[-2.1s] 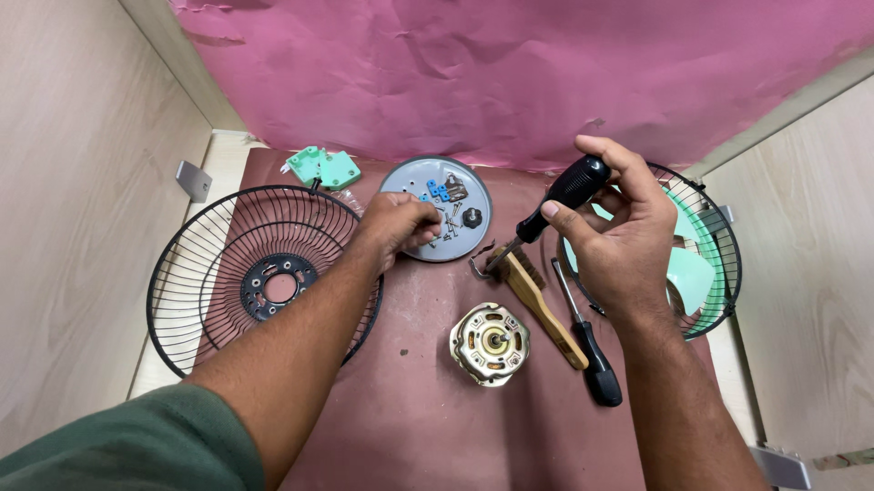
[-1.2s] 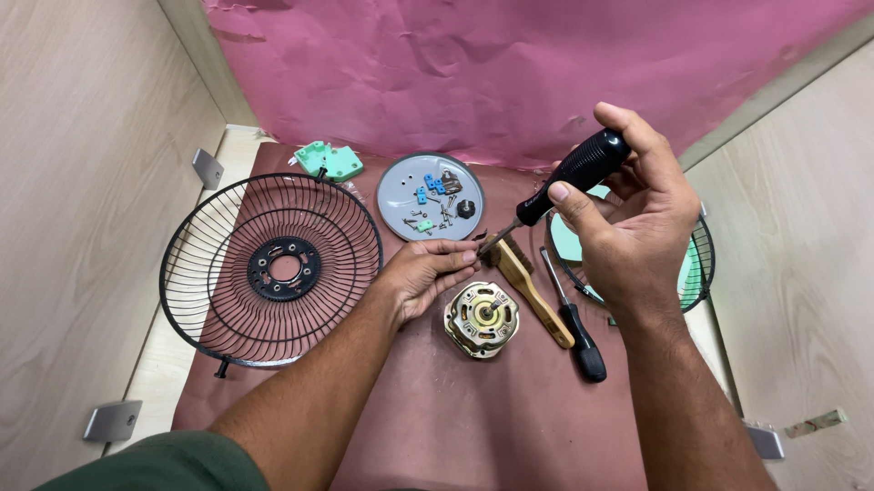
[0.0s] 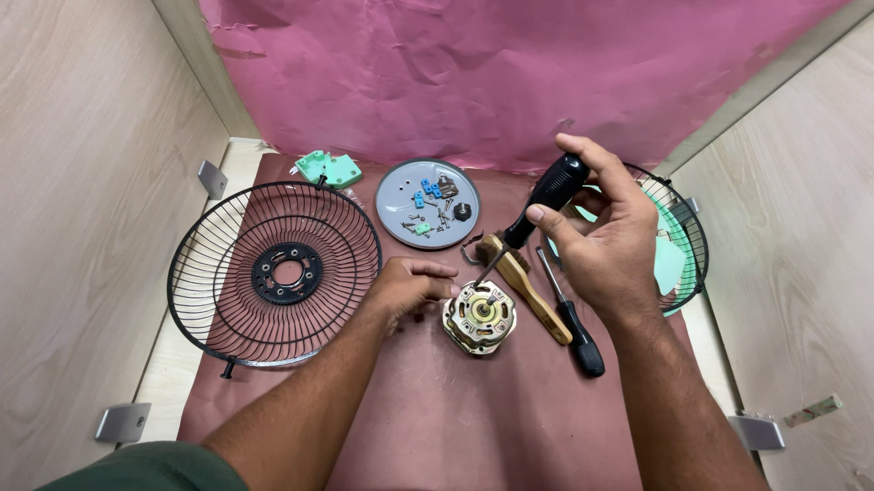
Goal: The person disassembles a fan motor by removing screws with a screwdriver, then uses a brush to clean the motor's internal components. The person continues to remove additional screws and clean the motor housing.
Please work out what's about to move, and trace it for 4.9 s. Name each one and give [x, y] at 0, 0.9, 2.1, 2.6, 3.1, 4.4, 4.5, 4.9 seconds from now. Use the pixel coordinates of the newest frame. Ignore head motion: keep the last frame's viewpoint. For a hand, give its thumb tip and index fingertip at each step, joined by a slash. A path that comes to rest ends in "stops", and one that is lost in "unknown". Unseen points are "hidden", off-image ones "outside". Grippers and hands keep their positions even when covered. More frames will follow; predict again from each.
large black-handled screwdriver: [529, 222] [510, 229] [502, 230] [496, 232] stops
right hand: [531, 211]/[556, 139] [504, 223]/[523, 153] [509, 223]/[517, 150] [504, 224]/[506, 151] [488, 213]/[496, 158] [492, 217]/[500, 159] stops

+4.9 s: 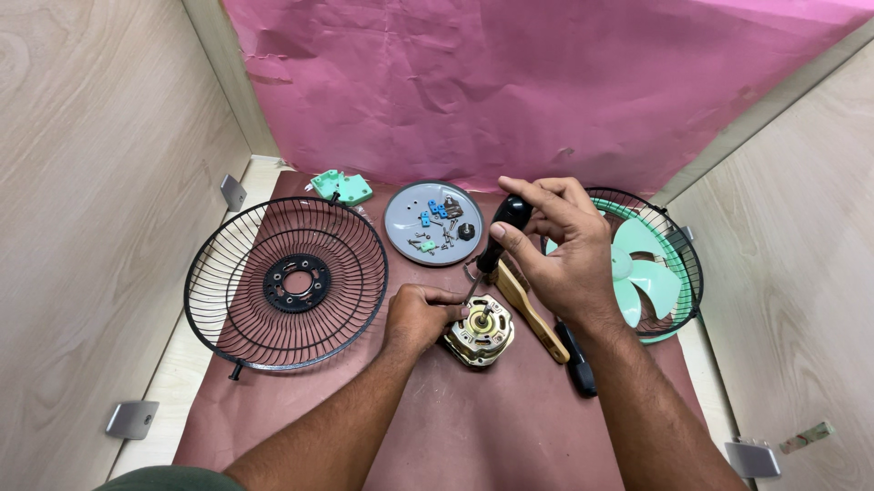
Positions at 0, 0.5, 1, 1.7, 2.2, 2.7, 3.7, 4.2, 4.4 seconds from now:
right hand: [494, 229]/[503, 181] [497, 237]/[495, 182] [487, 238]/[485, 182] [489, 232]/[488, 177] [478, 239]/[474, 182] [479, 234]/[480, 189] [499, 220]/[496, 179] [504, 216]/[487, 180] [493, 215]/[491, 184]

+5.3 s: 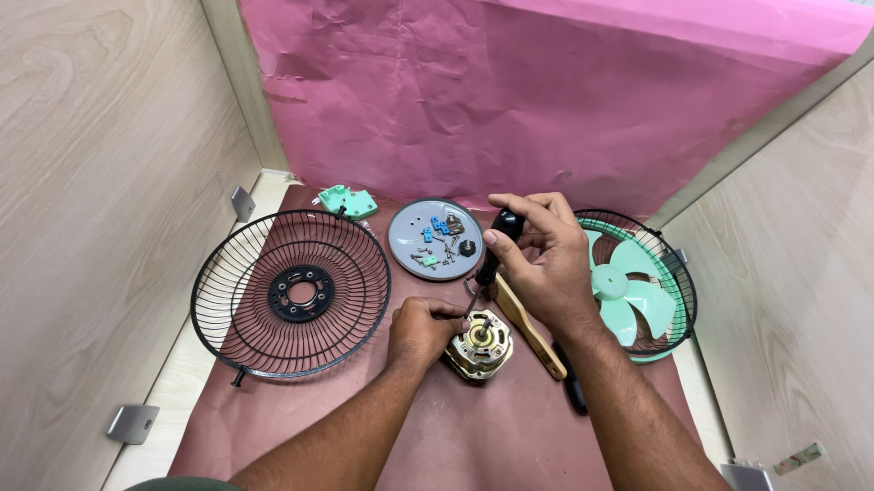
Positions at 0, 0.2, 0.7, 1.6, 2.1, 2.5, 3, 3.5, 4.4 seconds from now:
right hand: [487, 235]/[489, 196] [495, 235]/[489, 194] [493, 242]/[489, 195] [475, 248]/[482, 199] [470, 235]/[486, 192] [477, 230]/[490, 192] [478, 237]/[474, 193] [502, 231]/[493, 184] [484, 222]/[478, 186]

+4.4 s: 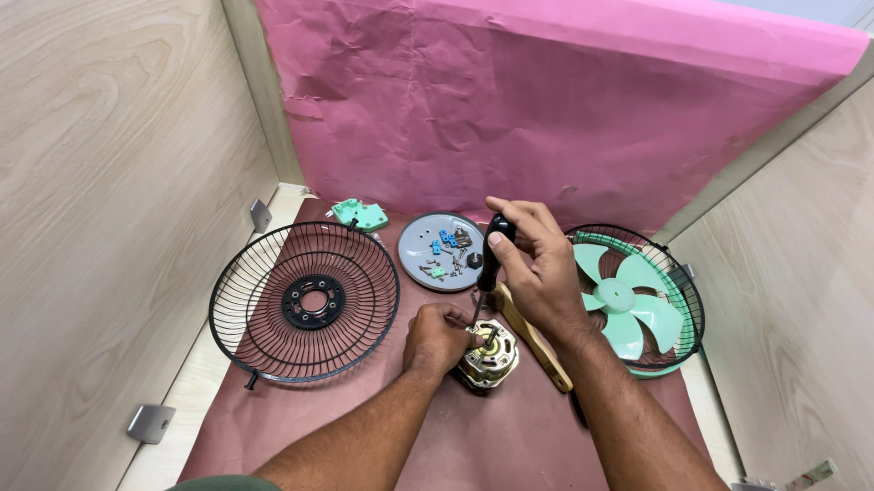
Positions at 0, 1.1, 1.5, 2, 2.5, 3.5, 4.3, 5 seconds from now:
right hand: [492, 236]/[487, 202] [483, 263]/[477, 205] [486, 260]/[489, 199] [503, 259]/[505, 200] [491, 262]/[491, 204] [496, 243]/[505, 199] [494, 237]/[511, 217] [487, 247]/[501, 211]

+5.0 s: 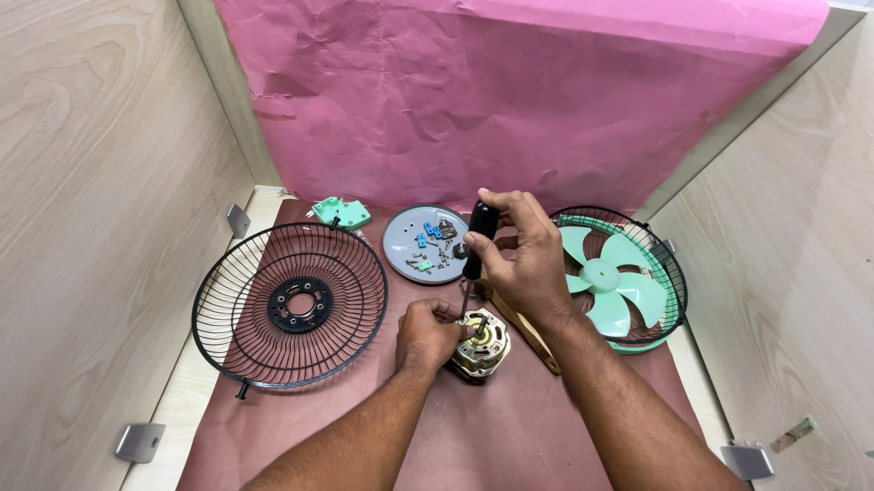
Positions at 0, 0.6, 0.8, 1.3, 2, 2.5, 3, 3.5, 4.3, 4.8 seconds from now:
large black-handled screwdriver: [475, 259] [477, 258] [469, 260] [471, 264] [471, 258] [474, 259] [461, 264] [451, 262] [457, 265] [447, 262]
right hand: [469, 235]/[480, 198] [468, 237]/[485, 198] [463, 248]/[469, 196] [463, 254]/[476, 207] [467, 250]/[455, 194] [461, 253]/[465, 199] [460, 262]/[439, 218] [439, 256]/[422, 214] [449, 262]/[437, 217] [431, 257]/[422, 215]

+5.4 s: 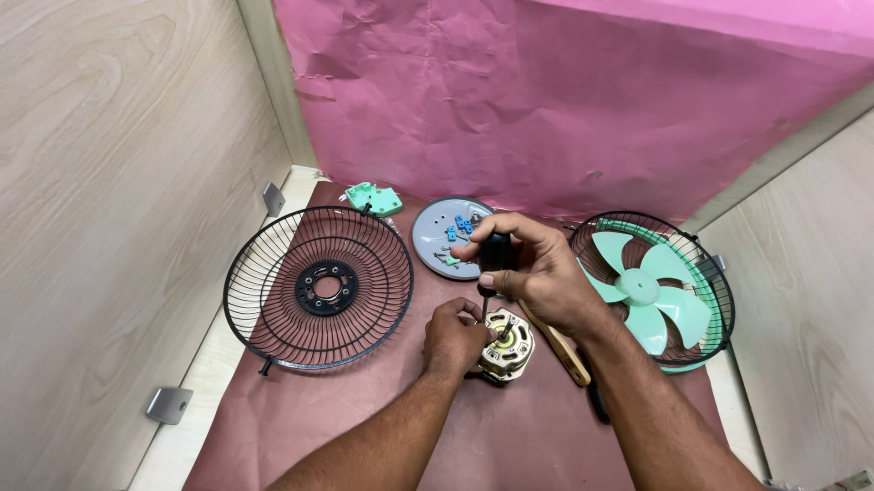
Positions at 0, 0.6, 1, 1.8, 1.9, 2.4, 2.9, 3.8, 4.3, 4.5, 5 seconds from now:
large black-handled screwdriver: [489, 278] [487, 273] [423, 297] [569, 322] [562, 335] [569, 291] [533, 278] [571, 332] [553, 358] stops
metal fan motor: [504, 346] [501, 348] [521, 339] [498, 338] stops
left hand: [495, 336]/[482, 324] [495, 335]/[483, 324] [463, 295]/[472, 278] [490, 328]/[473, 310] [492, 329]/[473, 310] [492, 331]/[471, 318] [503, 348]/[480, 338] [499, 345]/[470, 329] [506, 339]/[462, 327] [503, 341]/[469, 326] [504, 341]/[474, 328]
right hand: [481, 279]/[471, 239] [472, 261]/[474, 216] [421, 301]/[391, 269] [589, 329]/[621, 322] [582, 345]/[613, 338] [584, 297]/[635, 270] [539, 270]/[566, 222] [587, 354]/[608, 336] [557, 387]/[557, 368] [543, 336]/[545, 326] [485, 261]/[493, 256]

